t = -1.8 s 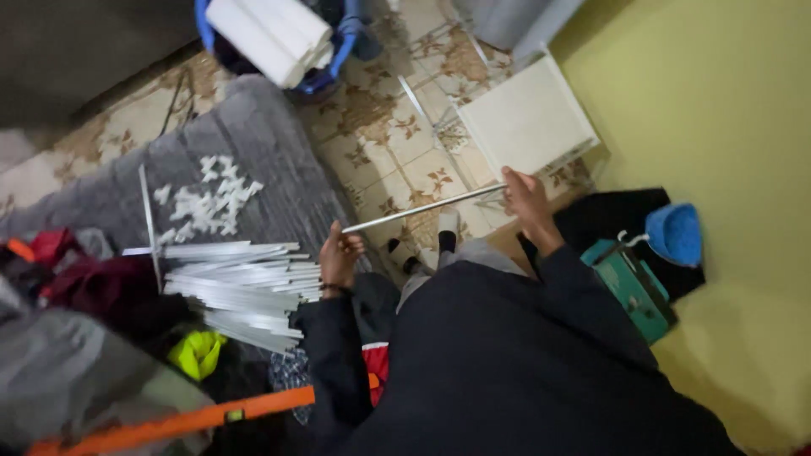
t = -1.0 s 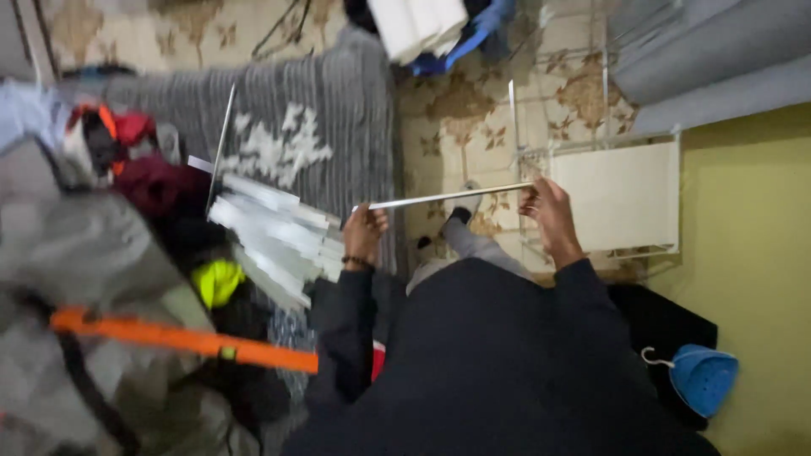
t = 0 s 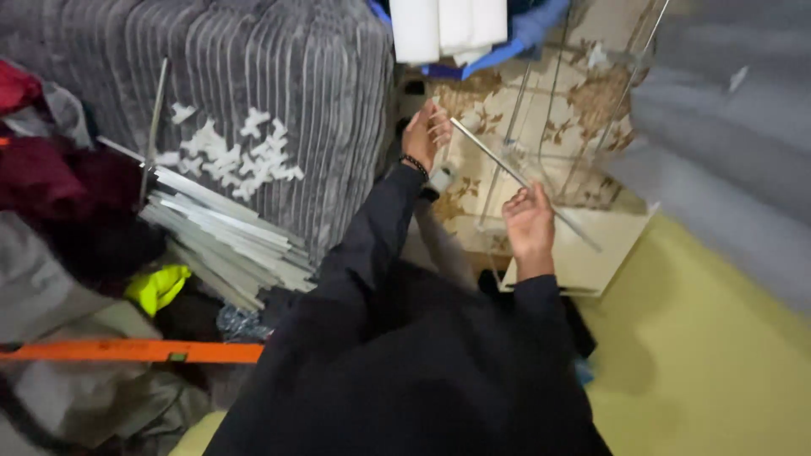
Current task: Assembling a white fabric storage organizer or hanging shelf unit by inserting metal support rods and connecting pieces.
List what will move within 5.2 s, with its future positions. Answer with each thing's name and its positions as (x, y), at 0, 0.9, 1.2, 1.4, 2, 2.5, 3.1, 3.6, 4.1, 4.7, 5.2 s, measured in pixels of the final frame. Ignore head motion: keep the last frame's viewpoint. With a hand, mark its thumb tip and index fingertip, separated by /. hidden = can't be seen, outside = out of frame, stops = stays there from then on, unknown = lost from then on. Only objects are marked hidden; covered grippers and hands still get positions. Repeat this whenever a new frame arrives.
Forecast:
silver metal rod: (522, 184) (514, 125) (521, 128) (525, 140) (641, 135) (591, 186) (617, 168) (574, 183) (550, 205) (465, 247) (526, 225)
white fabric panel: (416, 30) outside outside outside (479, 50) (551, 179) (502, 182) (354, 216) (343, 224) (311, 226) (342, 238)
left hand: (427, 102)/(437, 111) (414, 47)/(421, 52) (390, 38)/(397, 39) (389, 63)/(393, 62) (427, 107)/(430, 113) (433, 238)/(449, 229) (371, 212)/(402, 201) (237, 248)/(306, 186) (316, 226)/(332, 194) (299, 205)/(311, 182) (288, 213)/(239, 171)
right hand: (539, 182)/(533, 184) (532, 129)/(523, 128) (540, 132)/(532, 132) (542, 144)/(537, 149) (633, 124)/(626, 132) (594, 178)/(573, 191) (600, 165)/(580, 153) (536, 185)/(516, 176) (512, 203)/(494, 188) (429, 264)/(431, 251) (480, 224)/(491, 217)

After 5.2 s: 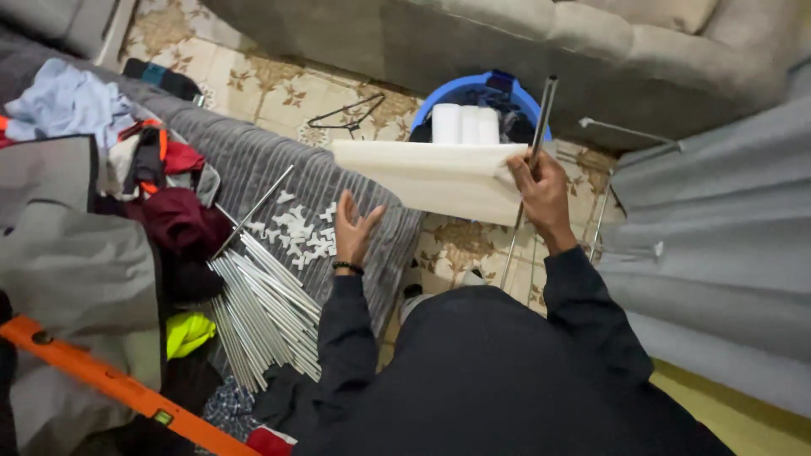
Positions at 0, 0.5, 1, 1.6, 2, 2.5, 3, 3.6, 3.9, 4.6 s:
silver metal rod: (531, 165) (580, 165) (576, 183) (594, 177) (560, 205) (500, 222) (523, 193) (498, 224) (491, 216) (488, 211)
white fabric panel: (437, 177) (467, 179) (483, 191) (454, 174) (435, 154) (442, 156) (472, 168) (418, 175) (421, 158) (419, 158)
left hand: (379, 211)/(349, 191) (399, 209)/(383, 186) (408, 193)/(370, 162) (386, 168)/(392, 167) (377, 177)/(389, 167) (374, 178)/(387, 167) (449, 202)/(454, 192) (415, 162)/(435, 157) stops
right hand: (511, 159)/(514, 170) (565, 156)/(561, 162) (577, 162)/(566, 159) (578, 171)/(570, 162) (549, 195)/(547, 192) (497, 201)/(487, 201) (503, 189)/(502, 182) (493, 224)/(485, 222) (489, 218)/(482, 216) (486, 213)/(481, 214)

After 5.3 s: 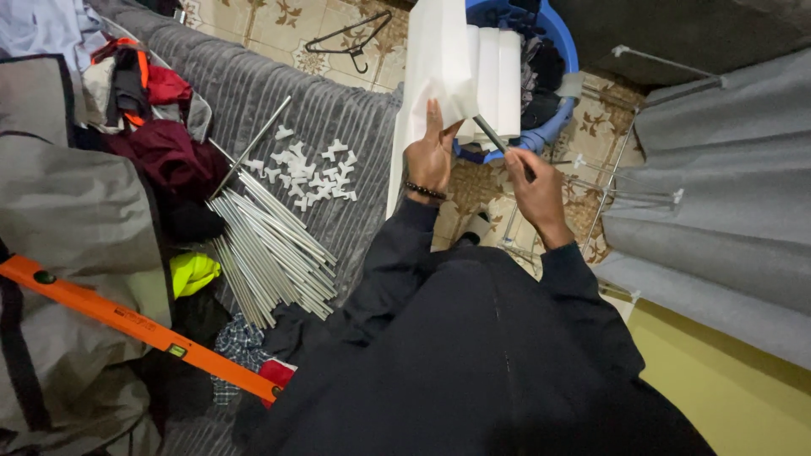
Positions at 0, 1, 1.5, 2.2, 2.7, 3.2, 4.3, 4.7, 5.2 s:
silver metal rod: (509, 155) (488, 153) (483, 162) (485, 106) (544, 85) (572, 79) (556, 197) (562, 214) (620, 215)
white fabric panel: (433, 76) (433, 100) (422, 92) (445, 81) (502, 91) (525, 109) (570, 190) (560, 218) (613, 225)
left hand: (444, 124)/(435, 100) (436, 127)/(442, 117) (439, 134)/(441, 120) (474, 148)/(464, 123) (516, 167)/(525, 180) (481, 194)/(492, 202) (500, 130)/(498, 137) (517, 150)/(517, 153) (577, 148)/(572, 140)
right hand: (508, 155)/(508, 154) (478, 150)/(491, 115) (486, 178)/(484, 153) (533, 182)/(521, 168) (563, 165)/(544, 160) (579, 166)/(573, 162) (621, 244)/(627, 238) (626, 266)/(621, 263) (677, 263)/(665, 260)

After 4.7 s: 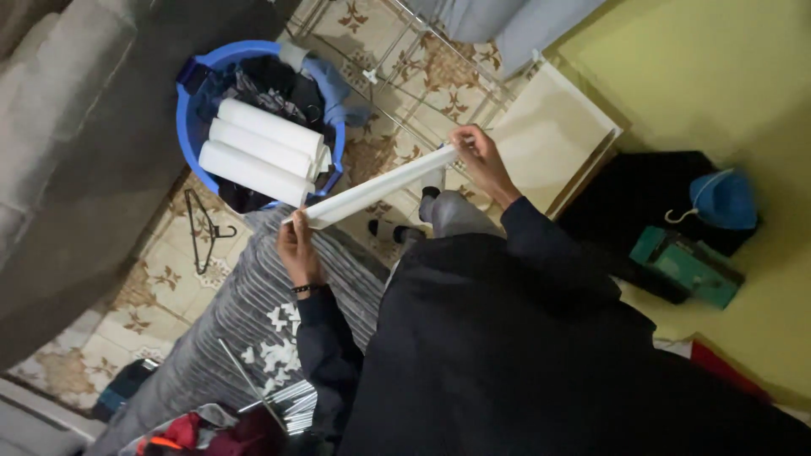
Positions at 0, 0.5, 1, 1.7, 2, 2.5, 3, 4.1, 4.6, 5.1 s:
silver metal rod: (378, 187) (399, 127) (441, 63) (485, 65) (494, 56) (498, 68) (493, 79) (496, 94) stops
white fabric panel: (380, 190) (408, 138) (442, 80) (465, 87) (482, 77) (499, 86) (495, 92) (499, 111) stops
left hand: (297, 216)/(305, 209) (313, 158)/(308, 154) (355, 69)/(345, 65) (420, 16)/(409, 6) outside (435, 3)/(435, 5) (435, 21)/(433, 19) (437, 17)/(439, 16) stops
right hand: (454, 140)/(453, 136) (472, 82)/(470, 85) (529, 42)/(519, 55) (535, 83)/(529, 84) (540, 85)/(534, 89) (553, 92)/(548, 94) (553, 89)/(550, 93) (544, 126)/(557, 118) (547, 125)/(558, 125) (554, 117)/(548, 120)

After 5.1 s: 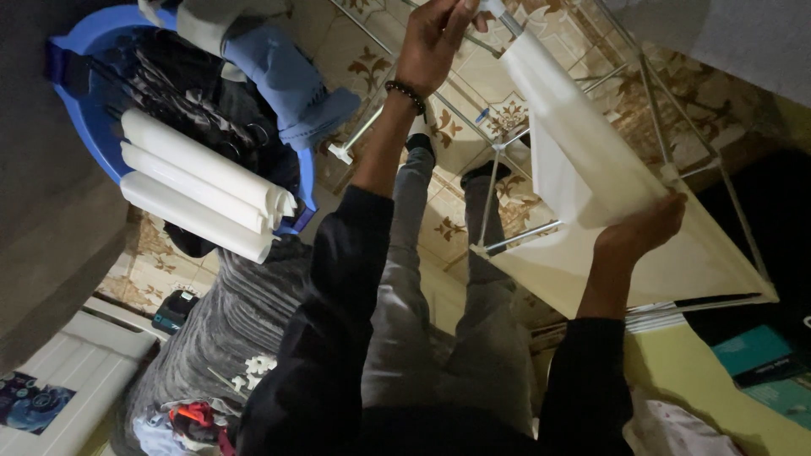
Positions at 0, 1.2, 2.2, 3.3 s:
silver metal rod: (587, 106) (572, 87) (607, 101) (634, 113)
white fabric panel: (583, 142) (576, 112) (612, 86) (636, 112)
left hand: (469, 9)/(486, 11) (459, 31)/(457, 24) (564, 76)/(569, 47) (630, 100)/(630, 94)
right hand: (680, 198)/(669, 184) (660, 187)/(660, 176) (661, 167)/(680, 144) (666, 164)/(688, 150)

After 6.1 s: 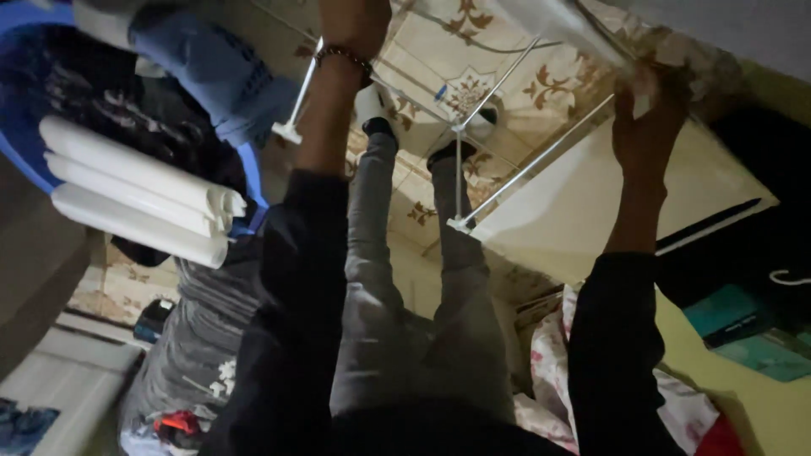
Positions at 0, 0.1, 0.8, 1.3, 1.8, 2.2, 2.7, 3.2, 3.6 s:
silver metal rod: (585, 25) (578, 8) outside stops
white fabric panel: (558, 23) (553, 7) outside stops
left hand: (373, 2)/(370, 9) (362, 9)/outside (331, 106)/(309, 91) (348, 161)/(365, 159) (288, 314)/(300, 293) (351, 425)/(360, 408) outside/(366, 454) (380, 447)/(381, 435) (375, 401)/(380, 401)
right hand: (618, 90)/(638, 61) (616, 90)/(650, 53) (521, 144)/(550, 125) (442, 187)/(459, 161) (357, 332)/(354, 304) (380, 430)/(378, 409) outside outside outside

